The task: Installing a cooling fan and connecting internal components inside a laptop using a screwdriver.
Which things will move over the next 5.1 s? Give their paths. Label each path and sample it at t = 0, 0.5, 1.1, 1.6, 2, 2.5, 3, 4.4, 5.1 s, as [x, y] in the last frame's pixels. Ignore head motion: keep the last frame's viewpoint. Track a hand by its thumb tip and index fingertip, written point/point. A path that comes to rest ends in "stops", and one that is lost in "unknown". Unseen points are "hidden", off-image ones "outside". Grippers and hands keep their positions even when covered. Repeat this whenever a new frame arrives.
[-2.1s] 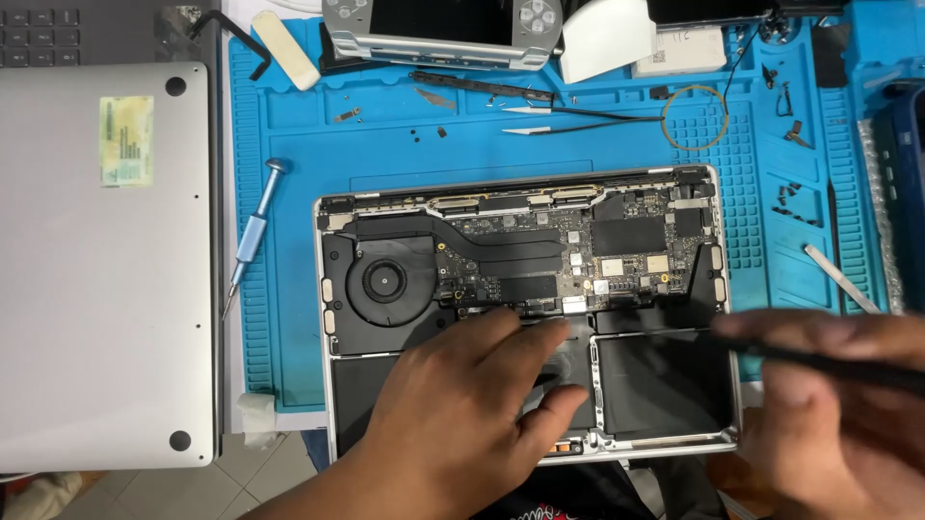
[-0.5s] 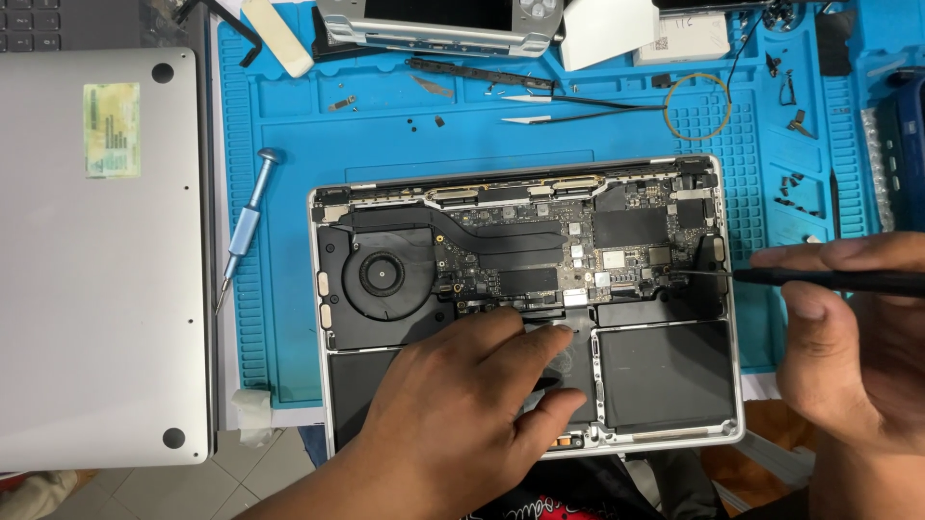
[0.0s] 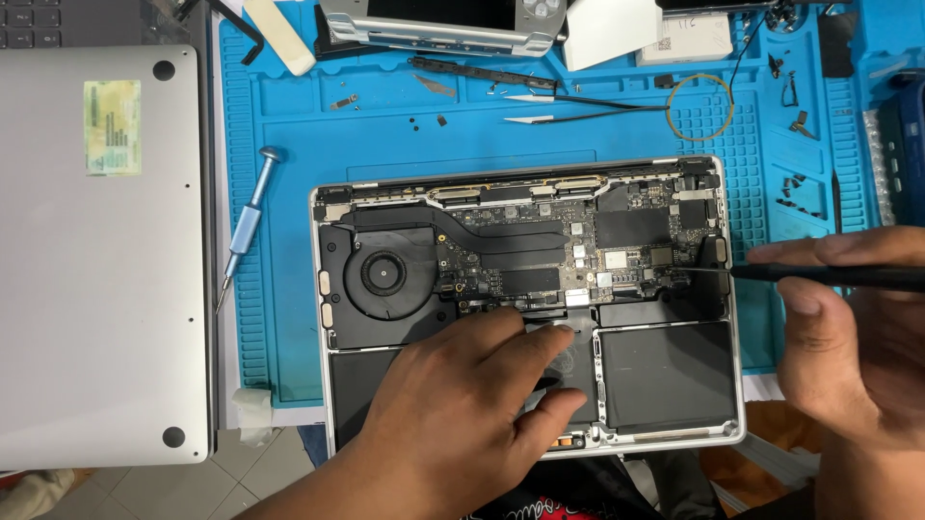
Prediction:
black precision screwdriver: [812, 274] [813, 277] [799, 267] [791, 252] [797, 253] [839, 265] [846, 298] [826, 324] [836, 318]
left hand: [575, 401]/[567, 328] [576, 405]/[567, 330] [559, 299]/[599, 297] [453, 109]/[459, 111] [458, 138]/[458, 142] [624, 251]/[679, 275] [677, 278]/[659, 292] [678, 286]/[670, 283] [668, 299]/[658, 286]
right hand: [797, 277]/[828, 255] [792, 281]/[822, 257] [807, 290]/[870, 259] [797, 290]/[866, 224] [755, 298]/[894, 231] [813, 279]/[880, 274] [859, 298]/[868, 271] [863, 388]/[843, 303] [809, 329]/[830, 291]

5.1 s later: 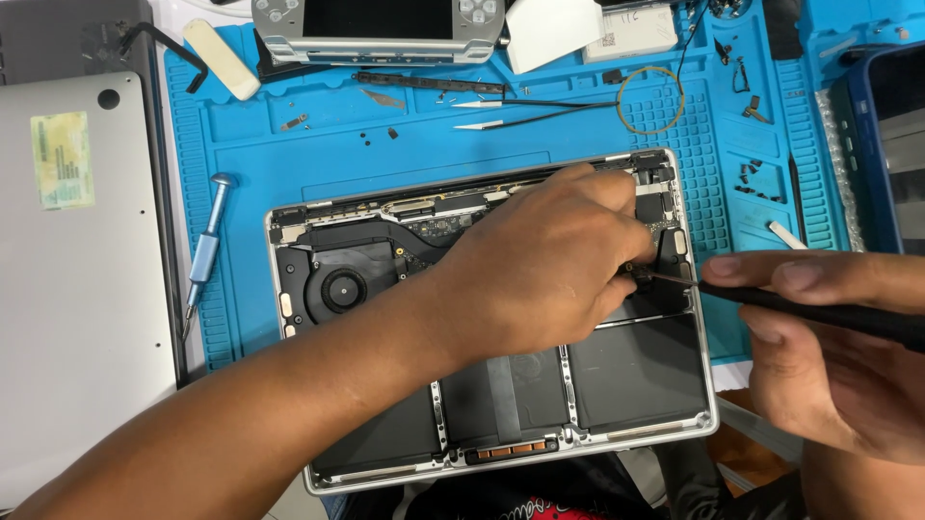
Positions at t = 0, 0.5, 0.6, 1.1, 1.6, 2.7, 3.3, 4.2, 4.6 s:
black precision screwdriver: [789, 305] [782, 285] [780, 282] [763, 286] [761, 274] [753, 272] [742, 262] [748, 253] [749, 254]
left hand: [630, 295]/[619, 282] [588, 265]/[601, 294] [587, 263]/[599, 296] [586, 267]/[587, 297] [585, 272]/[591, 299] [643, 283]/[603, 296] [578, 268]/[581, 294] [590, 261]/[592, 293] [598, 260]/[586, 296]
right hand: [765, 317]/[781, 278] [744, 295]/[758, 271] [745, 296]/[776, 280] [736, 309]/[855, 302] [725, 288]/[873, 276] [699, 294]/[814, 267] [741, 294]/[825, 269] [723, 278]/[836, 233] [729, 282]/[838, 242]

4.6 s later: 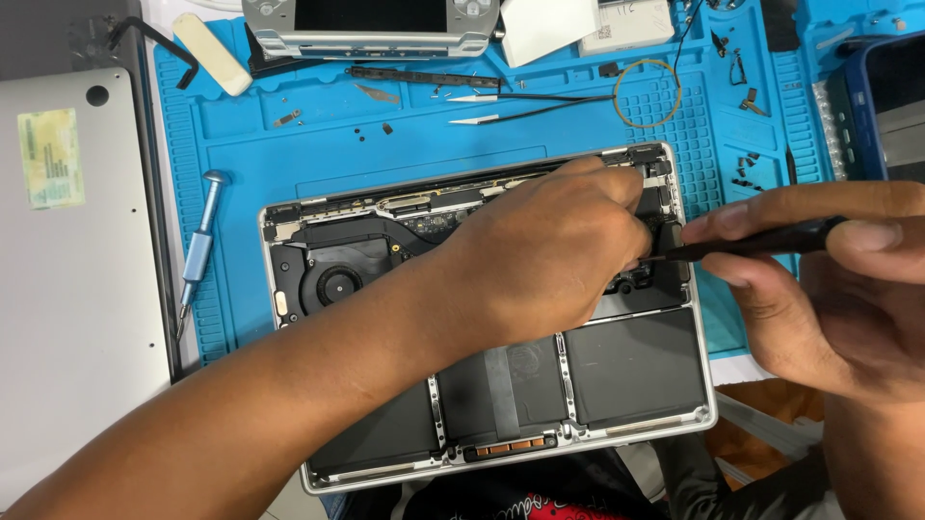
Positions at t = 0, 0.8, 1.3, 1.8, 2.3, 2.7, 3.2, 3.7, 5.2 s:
right hand: [727, 273]/[837, 230] [717, 283]/[832, 233] [755, 279]/[816, 236] [727, 270]/[849, 222] [727, 262]/[854, 210] [726, 265]/[837, 210] [706, 284]/[850, 236] [697, 286]/[847, 220] [715, 286]/[843, 239]

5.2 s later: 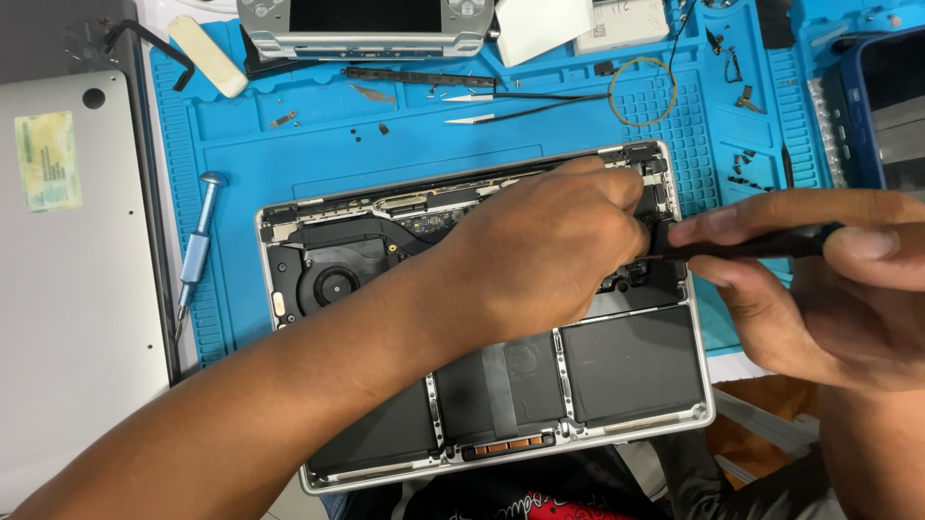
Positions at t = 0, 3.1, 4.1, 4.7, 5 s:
black precision screwdriver: [746, 247] [692, 217] [653, 323] [664, 318] [651, 311]
left hand: [591, 249]/[587, 276] [365, 304]/[352, 302] [401, 330]/[400, 332] [411, 334]/[395, 324] [413, 339]/[402, 325]
right hand: [710, 284]/[834, 235] [719, 245]/[671, 219] [716, 363]/[682, 289] [757, 327]/[708, 264] [737, 328]/[700, 261]

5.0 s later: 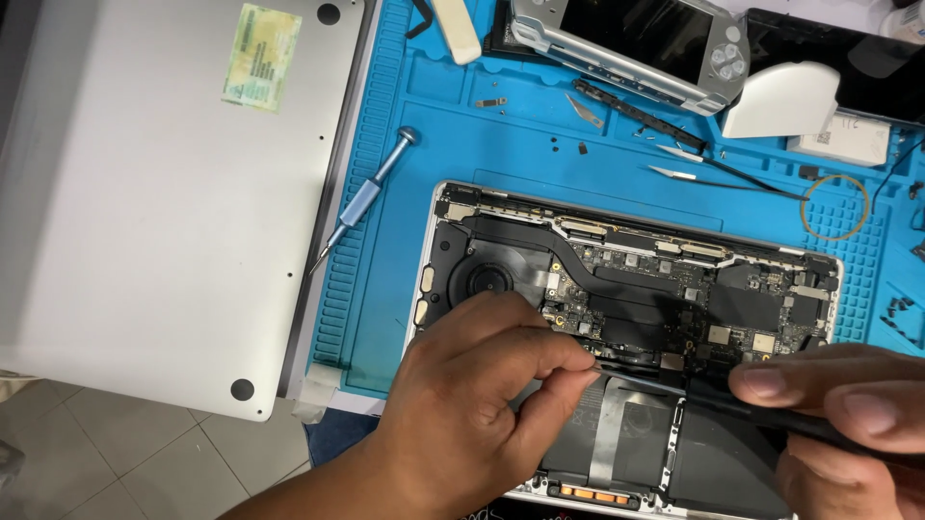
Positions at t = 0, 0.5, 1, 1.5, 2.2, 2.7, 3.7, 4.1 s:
black precision screwdriver: [778, 417] [768, 310] [660, 243] [654, 248] [638, 253] [655, 250] [645, 252] [653, 244]
left hand: [586, 374]/[579, 356] [583, 335]/[567, 282] [529, 312]/[562, 254] [528, 312]/[560, 258] [540, 310]/[561, 262] [544, 298]/[562, 264] [536, 290]/[563, 252] [646, 299]/[583, 253]
right hand: [872, 468]/[859, 393] [732, 322]/[767, 286] [629, 273]/[757, 220] [622, 281]/[734, 226] [631, 295]/[699, 238] [623, 282]/[728, 237] [636, 282]/[715, 236] [612, 266]/[741, 223]

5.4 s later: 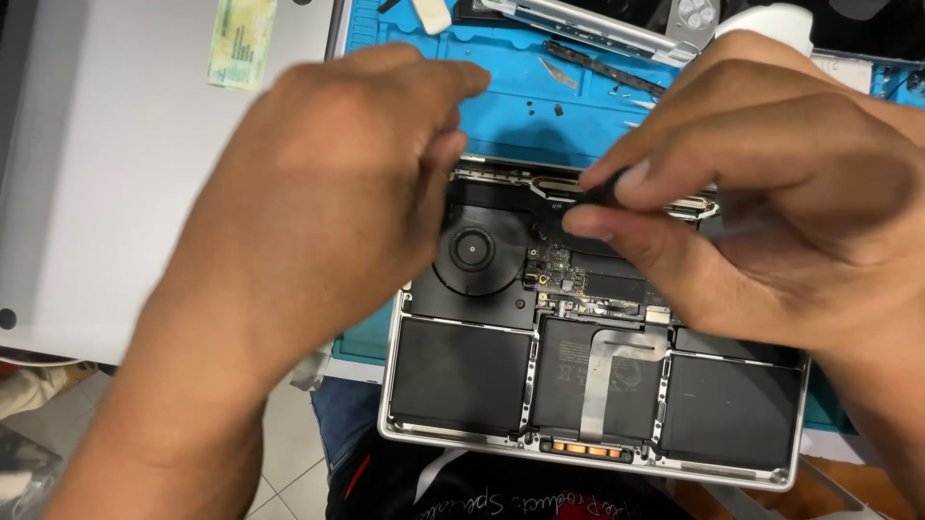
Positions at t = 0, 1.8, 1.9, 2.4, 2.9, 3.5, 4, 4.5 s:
black precision screwdriver: [604, 194] hidden [906, 385] [860, 424] [849, 421] [887, 393] outside outside
left hand: [444, 141]/[480, 82] [656, 309]/[636, 299] [658, 322]/[661, 329] [668, 342]/[679, 366] [665, 346]/[670, 370] [681, 366]/[690, 326] [673, 334]/[757, 302] [674, 330]/[753, 317]

